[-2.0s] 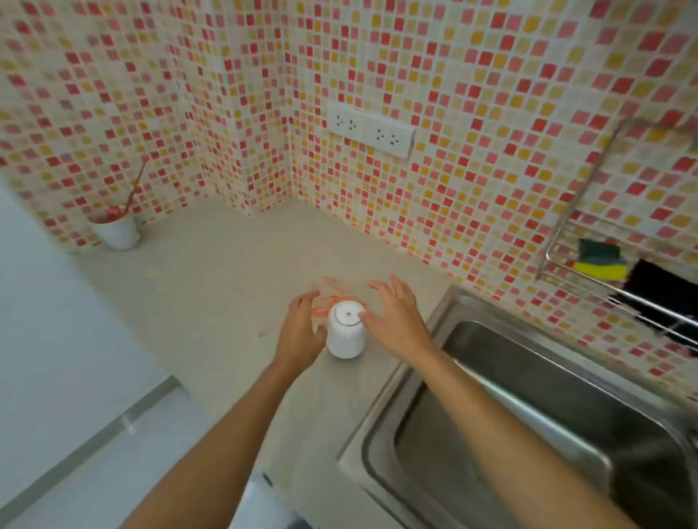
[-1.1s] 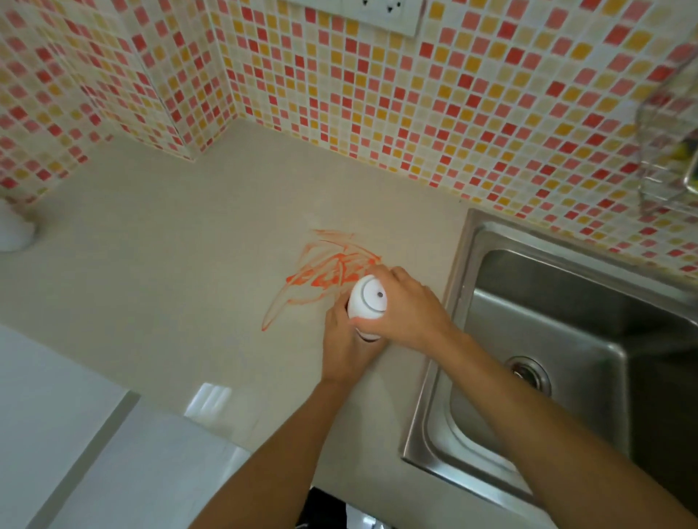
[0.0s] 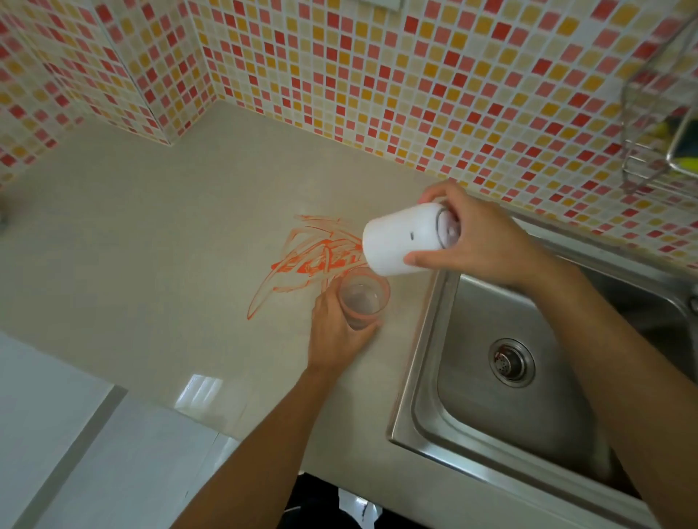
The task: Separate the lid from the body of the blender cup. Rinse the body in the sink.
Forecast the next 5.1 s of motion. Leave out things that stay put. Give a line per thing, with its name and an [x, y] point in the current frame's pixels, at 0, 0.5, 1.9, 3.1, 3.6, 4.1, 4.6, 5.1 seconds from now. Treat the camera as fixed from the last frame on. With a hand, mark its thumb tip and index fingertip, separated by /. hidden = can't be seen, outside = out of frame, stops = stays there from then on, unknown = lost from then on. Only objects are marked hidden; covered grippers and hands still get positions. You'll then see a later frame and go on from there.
white blender lid with stirrer: [408, 239] [416, 277] [393, 285] stops
clear blender cup body: [362, 298] [346, 292] [519, 393] [525, 381] [634, 351] outside outside outside
chrome faucet handle: hidden outside outside outside outside outside [686, 307] [689, 310]
left hand: [385, 319]/[343, 277] [371, 310]/[331, 273] [517, 419]/[526, 370] [490, 396]/[535, 369] [616, 364]/[641, 324] outside outside outside
right hand: [409, 261]/[423, 203] [402, 305]/[427, 261] [589, 477]/[585, 443] [578, 471]/[588, 448] outside outside outside outside

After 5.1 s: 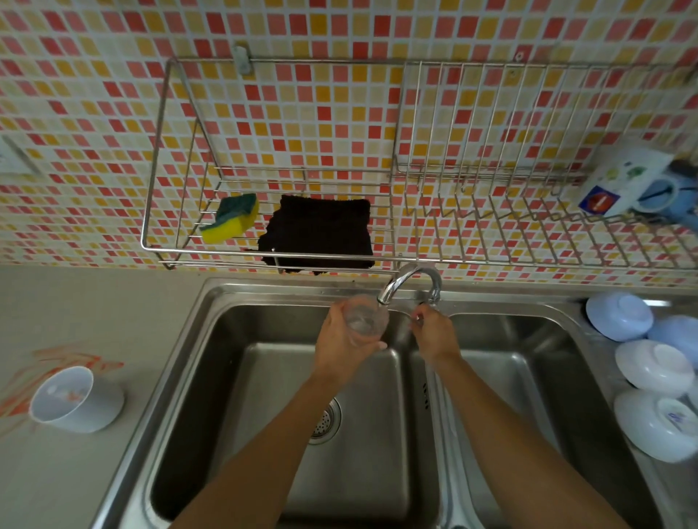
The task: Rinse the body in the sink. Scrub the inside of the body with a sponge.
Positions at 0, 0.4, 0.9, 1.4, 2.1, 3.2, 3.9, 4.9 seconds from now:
clear blender cup body: [364, 320] [370, 328] [367, 328] [366, 341] [288, 435] [278, 431] [231, 374] [189, 343]
yellow and green sponge: [230, 218] [230, 218] [230, 218] [230, 218] [230, 218] [230, 218] [230, 218] [197, 183]
left hand: [388, 348]/[360, 306] [396, 357]/[368, 314] [393, 358]/[368, 318] [387, 371]/[361, 328] [292, 463]/[287, 406] [277, 463]/[278, 405] [249, 407]/[221, 352] [206, 372]/[186, 322]
right hand: [413, 320]/[412, 319] [436, 318]/[427, 318] [438, 316]/[432, 316] [439, 318]/[435, 309] [334, 487]/[340, 462] [331, 488]/[347, 458] [304, 387]/[300, 380] [206, 200]/[192, 151]

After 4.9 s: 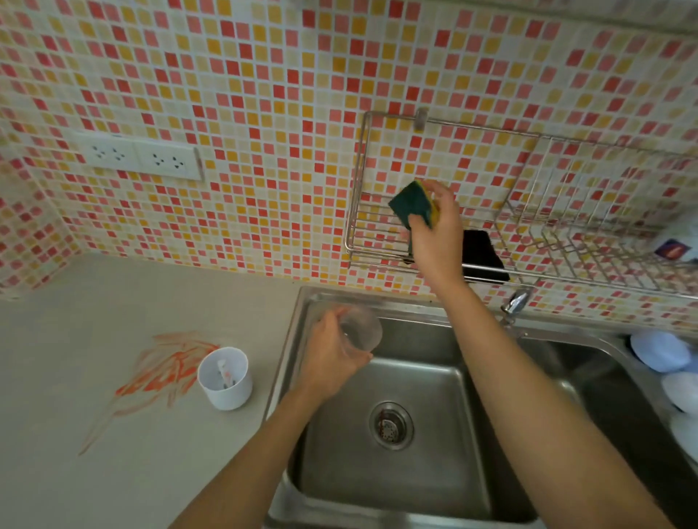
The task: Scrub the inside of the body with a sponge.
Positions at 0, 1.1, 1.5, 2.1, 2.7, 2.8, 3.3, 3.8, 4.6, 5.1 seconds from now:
clear blender cup body: [358, 330] [420, 361] [412, 354] [393, 359] [398, 352] [398, 349] [397, 335] [403, 345] [402, 332] [400, 337]
yellow and green sponge: [414, 204] [430, 367] [422, 361] [403, 355] [409, 357] [410, 353] [400, 351] [407, 368] [412, 343] [408, 345]
left hand: [373, 356]/[355, 312] [428, 386]/[426, 340] [425, 388]/[414, 331] [399, 388]/[407, 341] [404, 379]/[409, 330] [407, 378]/[407, 322] [400, 363]/[396, 314] [407, 371]/[411, 323] [413, 360]/[402, 308] [400, 362]/[407, 316]
right hand: [414, 217]/[421, 181] [446, 380]/[428, 369] [430, 377]/[424, 367] [421, 370]/[406, 364] [431, 383]/[410, 366] [432, 381]/[413, 366] [411, 360]/[399, 345] [414, 368]/[398, 359] [419, 367]/[407, 353] [419, 369]/[402, 354]

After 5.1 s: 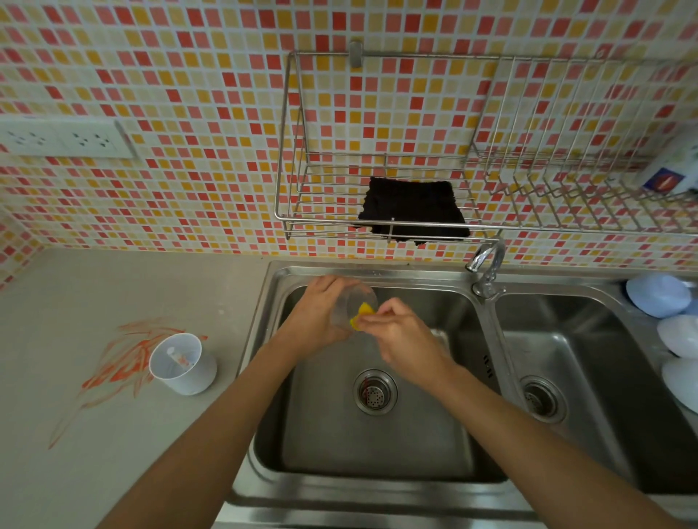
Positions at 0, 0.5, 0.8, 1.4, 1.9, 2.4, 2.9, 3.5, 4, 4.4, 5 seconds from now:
clear blender cup body: [353, 308] [354, 313] [357, 316] [351, 305] [354, 312] [351, 318] [351, 309] [354, 325] [372, 345] [366, 340] [340, 352]
yellow and green sponge: [362, 316] [362, 321] [369, 315] [359, 314] [364, 312] [368, 318] [363, 316] [366, 332] [396, 345] [377, 362] [345, 375]
left hand: [356, 334]/[360, 285] [354, 337]/[361, 287] [357, 345]/[366, 288] [361, 337]/[351, 280] [358, 345]/[367, 287] [360, 348]/[370, 291] [361, 340]/[357, 283] [358, 359]/[364, 301] [388, 380]/[380, 312] [378, 376]/[365, 313] [349, 379]/[349, 326]
right hand: [374, 340]/[354, 326] [374, 339]/[351, 331] [387, 343]/[366, 331] [371, 335]/[352, 326] [386, 337]/[361, 324] [389, 342]/[366, 333] [379, 340]/[358, 328] [386, 352]/[359, 339] [412, 373]/[389, 358] [390, 372]/[369, 356] [355, 375]/[337, 369]

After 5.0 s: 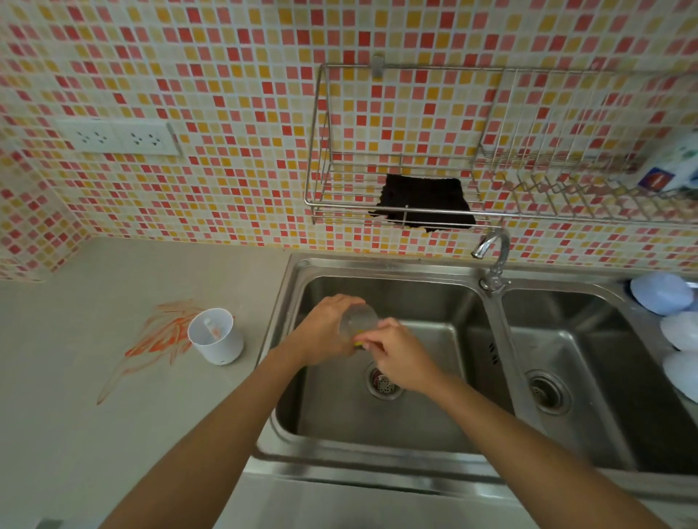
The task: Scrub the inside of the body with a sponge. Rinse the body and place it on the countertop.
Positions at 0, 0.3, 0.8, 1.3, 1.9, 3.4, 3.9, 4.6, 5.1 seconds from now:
clear blender cup body: [357, 324] [353, 302] [356, 307] [358, 318] [372, 308] [331, 281] [354, 286] [453, 288] [465, 287]
yellow and green sponge: [361, 344] [365, 303] [365, 309] [367, 328] [424, 328] [345, 193] [356, 196] stops
left hand: [364, 347]/[365, 302] [359, 328]/[361, 284] [357, 328]/[360, 284] [361, 341]/[362, 293] [381, 333]/[369, 282] [352, 300]/[327, 263] [373, 307]/[356, 268] [466, 311]/[448, 268] [482, 307]/[467, 274]
right hand: [369, 345]/[354, 339] [372, 324]/[358, 317] [374, 331]/[356, 322] [374, 336]/[359, 331] [421, 307]/[424, 307] [347, 169]/[356, 170] [391, 217]/[390, 210] [499, 282]/[491, 272] [484, 289]/[475, 285]

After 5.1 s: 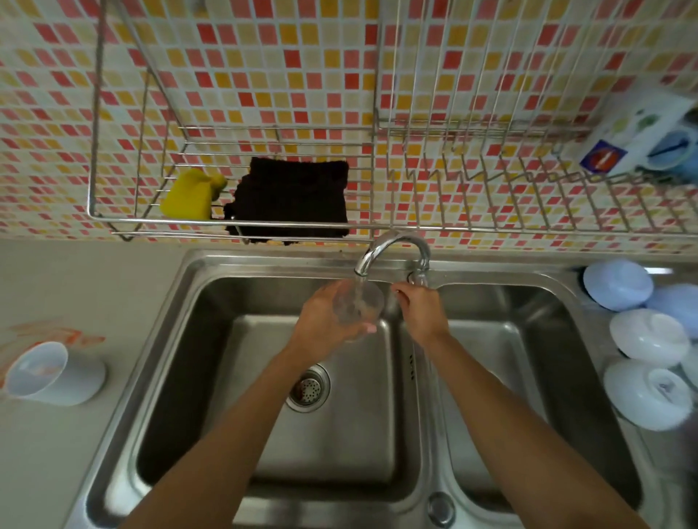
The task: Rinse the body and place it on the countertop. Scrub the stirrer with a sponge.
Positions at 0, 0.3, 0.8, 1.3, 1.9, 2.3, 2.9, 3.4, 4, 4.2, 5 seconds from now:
clear blender cup body: [358, 304] [369, 305] [362, 318] [354, 316] [358, 309] [318, 368] [270, 412] [206, 418] [13, 443] outside outside
left hand: [376, 331]/[362, 287] [383, 330]/[363, 301] [378, 338]/[356, 300] [374, 343]/[349, 295] [378, 339]/[354, 290] [338, 387]/[316, 346] [272, 442]/[280, 392] [226, 452]/[223, 399] [42, 459]/outside outside outside
right hand: [400, 293]/[391, 288] [399, 292]/[391, 288] [398, 292]/[391, 287] [424, 286]/[420, 284] [430, 296]/[425, 285] [429, 292]/[431, 281] [345, 417]/[354, 397] [311, 444]/[326, 415] [199, 426]/[215, 406] [102, 405]/[128, 371] [15, 408]/[44, 351]

